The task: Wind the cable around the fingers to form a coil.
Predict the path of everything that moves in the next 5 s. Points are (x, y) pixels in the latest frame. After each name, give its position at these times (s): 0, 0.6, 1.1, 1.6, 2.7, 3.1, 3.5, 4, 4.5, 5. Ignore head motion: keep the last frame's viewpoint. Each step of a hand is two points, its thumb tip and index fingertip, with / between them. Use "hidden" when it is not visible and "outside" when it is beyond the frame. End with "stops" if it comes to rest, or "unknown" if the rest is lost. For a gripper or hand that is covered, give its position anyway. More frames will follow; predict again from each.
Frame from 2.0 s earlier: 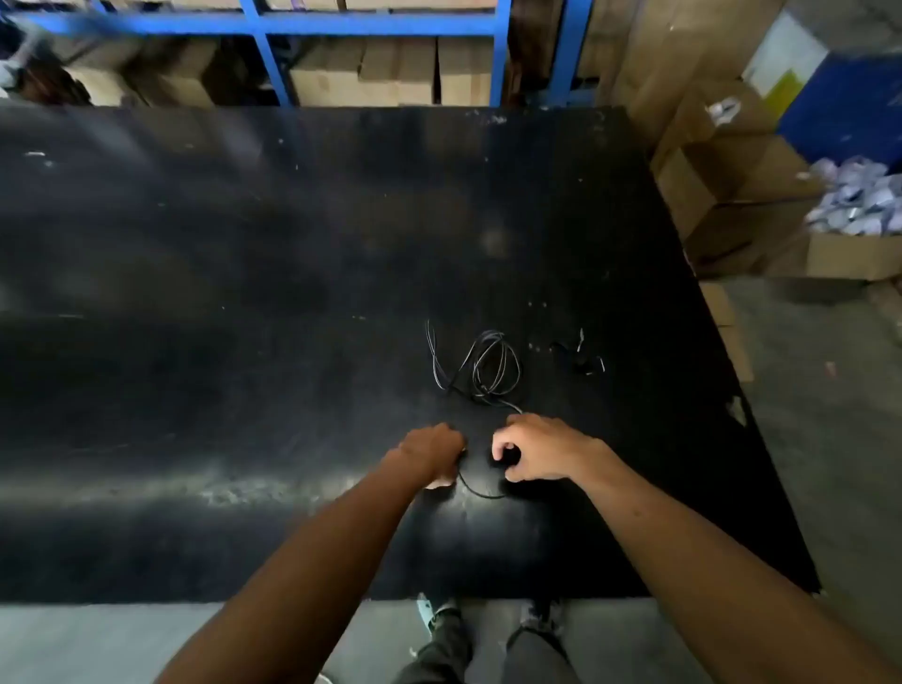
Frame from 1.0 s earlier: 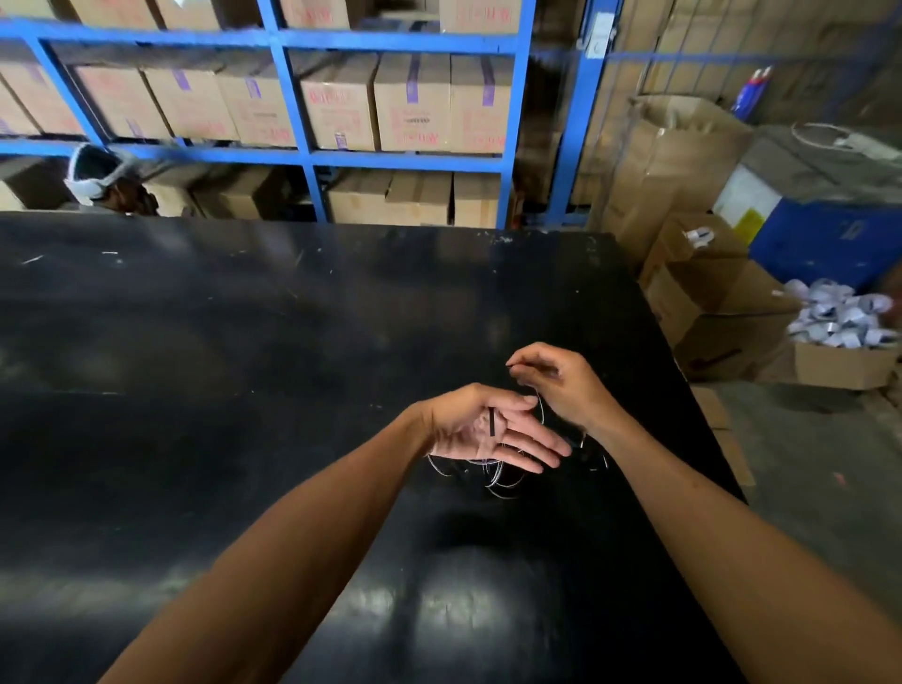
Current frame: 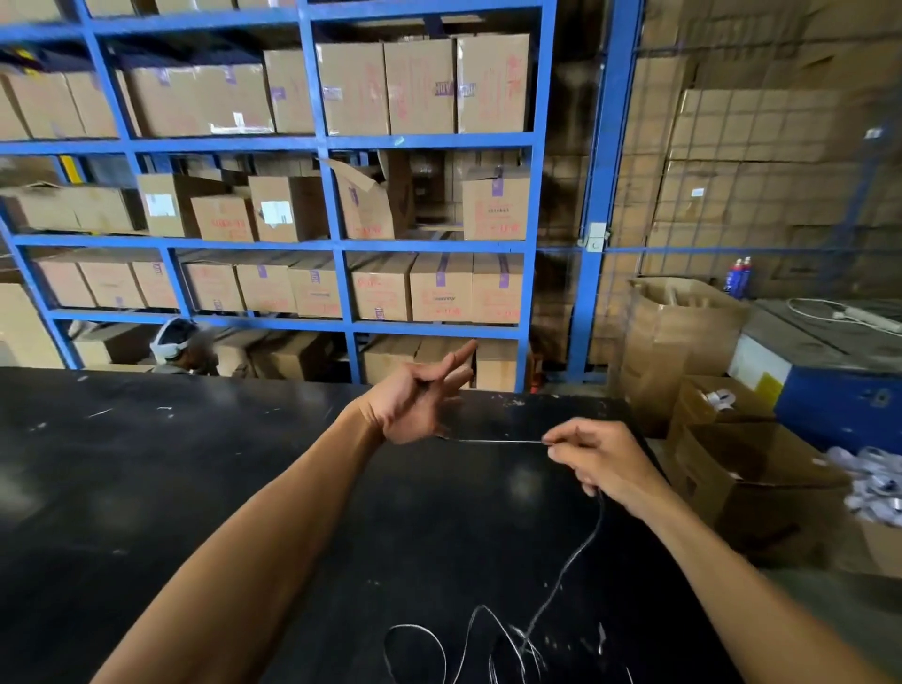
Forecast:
black cable: (543, 592) (564, 523) (540, 427) (576, 417) (536, 458) (524, 381) (484, 274) (494, 237) (491, 202) (508, 171)
left hand: (457, 362)/(478, 348) (491, 344)/(532, 331) (409, 284)/(435, 273) (503, 365)/(529, 369) (440, 330)/(459, 325) (510, 354)/(542, 361) (469, 240)/(511, 230) (476, 192)/(518, 184) (466, 156)/(513, 148) (488, 124)/(521, 127)
right hand: (551, 455)/(546, 450) (526, 380)/(513, 372) (530, 427)/(533, 447) (553, 319)/(547, 312) (539, 409)/(528, 412) (561, 341)/(547, 332) (557, 459)/(544, 435) (504, 494)/(516, 420) (537, 413)/(519, 432) (522, 520)/(544, 513)

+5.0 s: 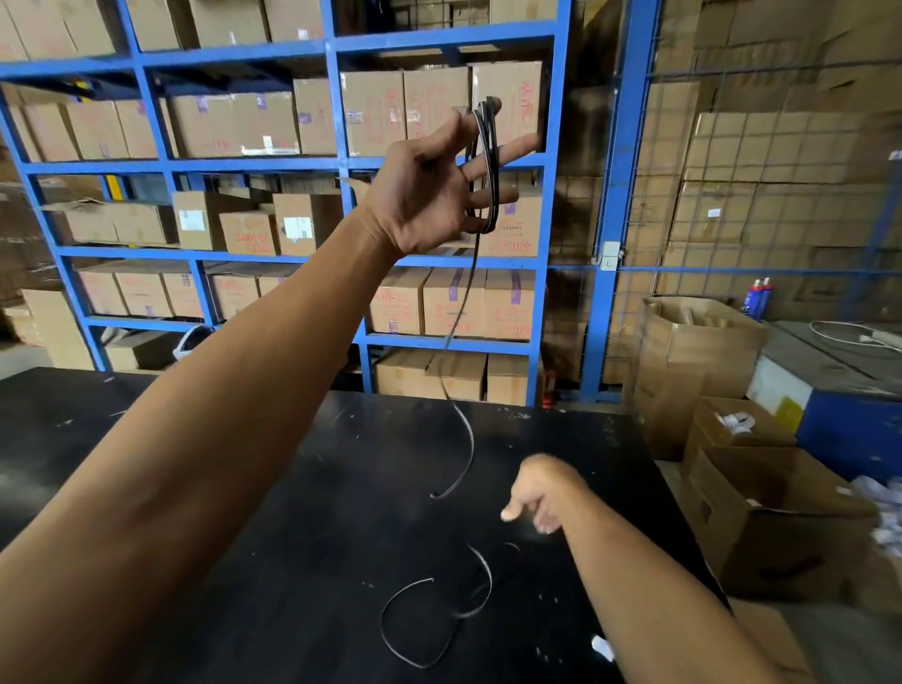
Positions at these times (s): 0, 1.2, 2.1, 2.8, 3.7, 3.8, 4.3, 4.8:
black cable: (488, 176) (462, 338) (510, 377) (539, 422) (526, 440) (531, 437) (485, 352) (523, 446)
left hand: (469, 134)/(498, 136) (452, 304)/(475, 310) (488, 345)/(520, 336) (524, 394)/(564, 402) (526, 417)/(543, 437) (519, 404)/(550, 415) (464, 322)/(493, 318) (517, 414)/(543, 437)
right hand: (509, 521)/(533, 517) (533, 347)/(528, 364) (540, 450)/(519, 462) (556, 389)/(543, 387) (566, 353)/(557, 344) (570, 349)/(565, 341) (525, 442)/(517, 454) (555, 347)/(557, 345)

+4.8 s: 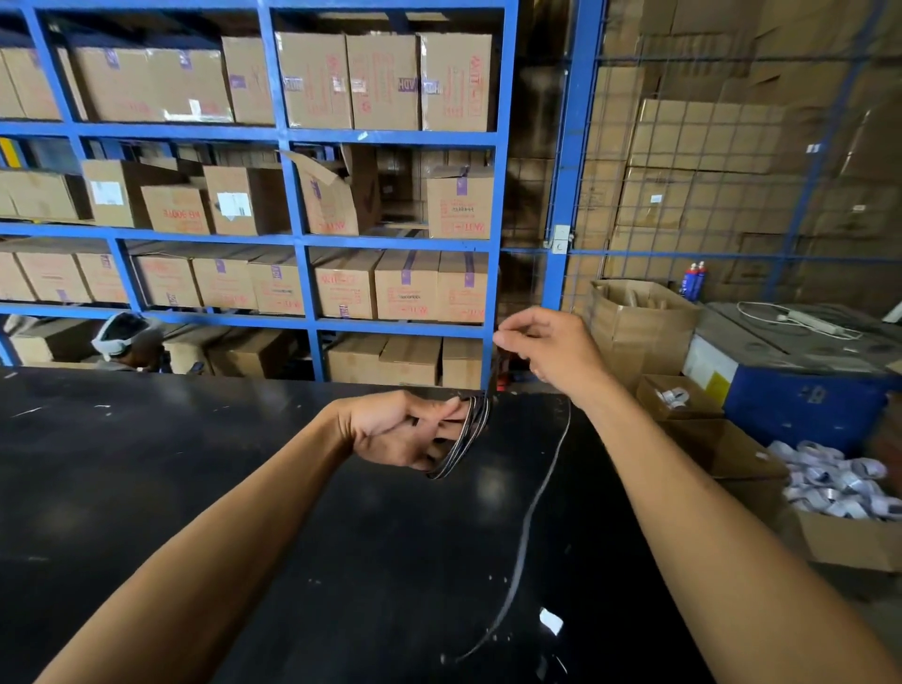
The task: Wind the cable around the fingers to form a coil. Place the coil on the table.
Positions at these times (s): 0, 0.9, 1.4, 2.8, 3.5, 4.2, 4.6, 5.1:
black cable: (465, 436) (401, 378) (464, 438) (455, 443) (443, 421) (475, 418) (473, 424) (465, 438)
left hand: (458, 403)/(486, 425) (385, 348)/(392, 361) (445, 405)/(489, 412) (448, 399)/(473, 431) (427, 381)/(416, 406) (438, 398)/(459, 451) (450, 395)/(471, 419) (458, 385)/(466, 407)
right hand: (496, 334)/(499, 331) (477, 386)/(470, 403) (486, 377)/(478, 371) (491, 397)/(479, 390) (464, 398)/(465, 383) (497, 389)/(487, 388) (499, 397)/(492, 384) (482, 403)/(477, 392)

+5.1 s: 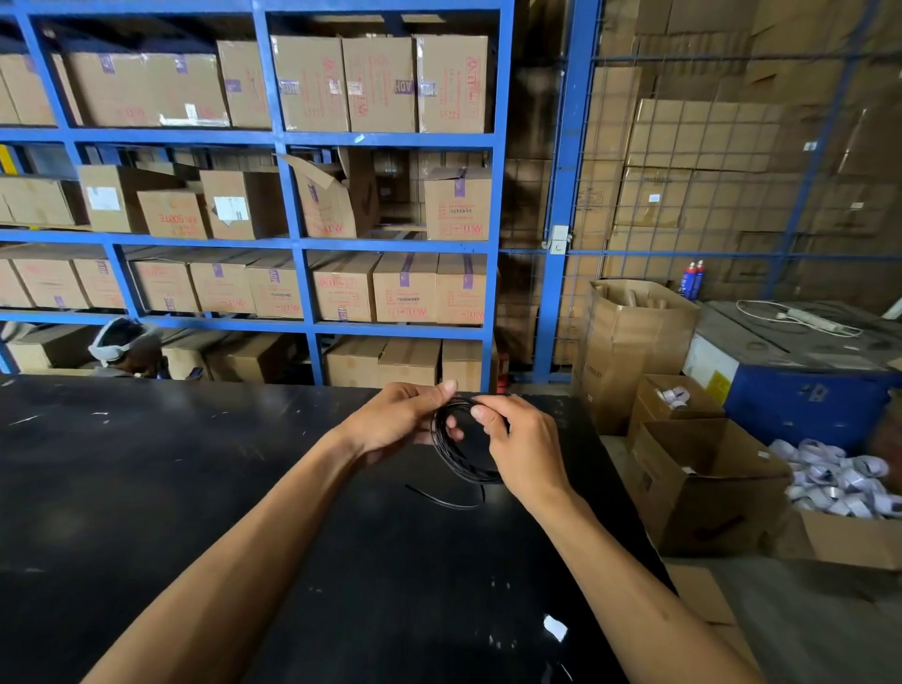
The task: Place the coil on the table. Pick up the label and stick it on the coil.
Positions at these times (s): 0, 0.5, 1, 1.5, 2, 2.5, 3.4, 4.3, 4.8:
black cable: (467, 444) (459, 421) (470, 417) (471, 428) (467, 426) (466, 443) (510, 526) (487, 596) (504, 573)
black cable tie strap: (557, 673) (557, 673) (557, 673) (557, 673) (557, 673) (557, 673) (557, 673) (534, 580) (508, 544)
left hand: (458, 391)/(466, 413) (445, 386)/(450, 406) (448, 393)/(444, 412) (453, 400)/(455, 412) (451, 394)/(466, 392) (456, 404)/(463, 420) (494, 494)/(499, 501) (465, 568)/(469, 581) (492, 541)/(493, 529)
right hand: (483, 408)/(477, 397) (527, 394)/(509, 433) (505, 422)/(489, 403) (510, 410)/(501, 399) (486, 407)/(490, 371) (482, 416)/(480, 398) (517, 496)/(522, 497) (547, 599)/(537, 598) (520, 569)/(511, 565)

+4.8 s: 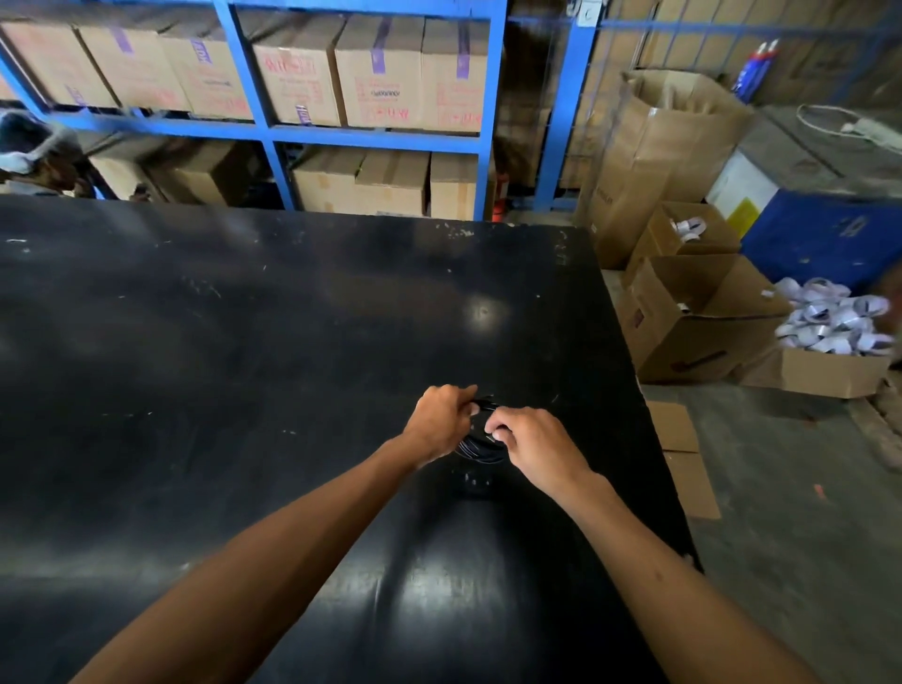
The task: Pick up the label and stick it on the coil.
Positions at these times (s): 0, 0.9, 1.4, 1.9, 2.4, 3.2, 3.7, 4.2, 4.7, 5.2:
black cable: (482, 433) (490, 424) (499, 409) (496, 405) (501, 403) (481, 381) (476, 411) (479, 419) (485, 393) (474, 382)
black cable tie strap: (488, 415) (482, 394) (488, 377) (504, 374) (523, 369) (479, 344) (470, 377) (473, 382) (470, 360) (458, 349)
white label: (530, 469) (530, 469) (530, 469) (530, 469) (530, 469) (530, 469) (530, 469) (516, 462) (495, 421) (483, 415)
left hand: (471, 402)/(473, 387) (491, 407)/(489, 410) (503, 400)/(506, 401) (488, 395)/(492, 389) (488, 383)/(503, 384) (459, 387)/(469, 379) (462, 423)/(463, 418) (469, 431)/(468, 425) (474, 408)/(477, 403) (472, 394)/(466, 387)
right hand: (500, 430)/(490, 426) (516, 443)/(505, 398) (515, 434)/(515, 388) (515, 392)/(515, 386) (524, 370)/(516, 342) (506, 388)/(505, 388) (539, 442)/(545, 442) (525, 450)/(521, 448) (495, 421)/(486, 424) (485, 413)/(482, 410)

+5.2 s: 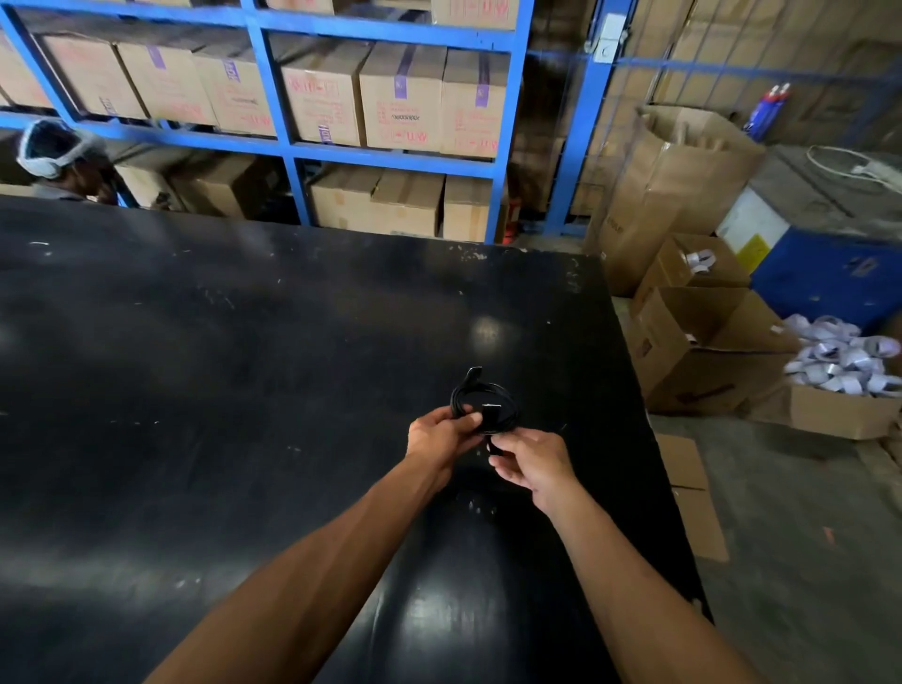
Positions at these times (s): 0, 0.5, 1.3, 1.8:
black cable: (485, 409) (494, 398) (494, 401) (486, 432)
white label: (492, 443) (497, 435) (505, 422) (506, 443)
left hand: (482, 422)/(476, 414) (486, 417)/(481, 410) (486, 417)/(484, 415) (465, 436)/(468, 418)
right hand: (494, 441)/(492, 438) (505, 423)/(516, 421) (510, 427)/(516, 419) (508, 442)/(519, 428)

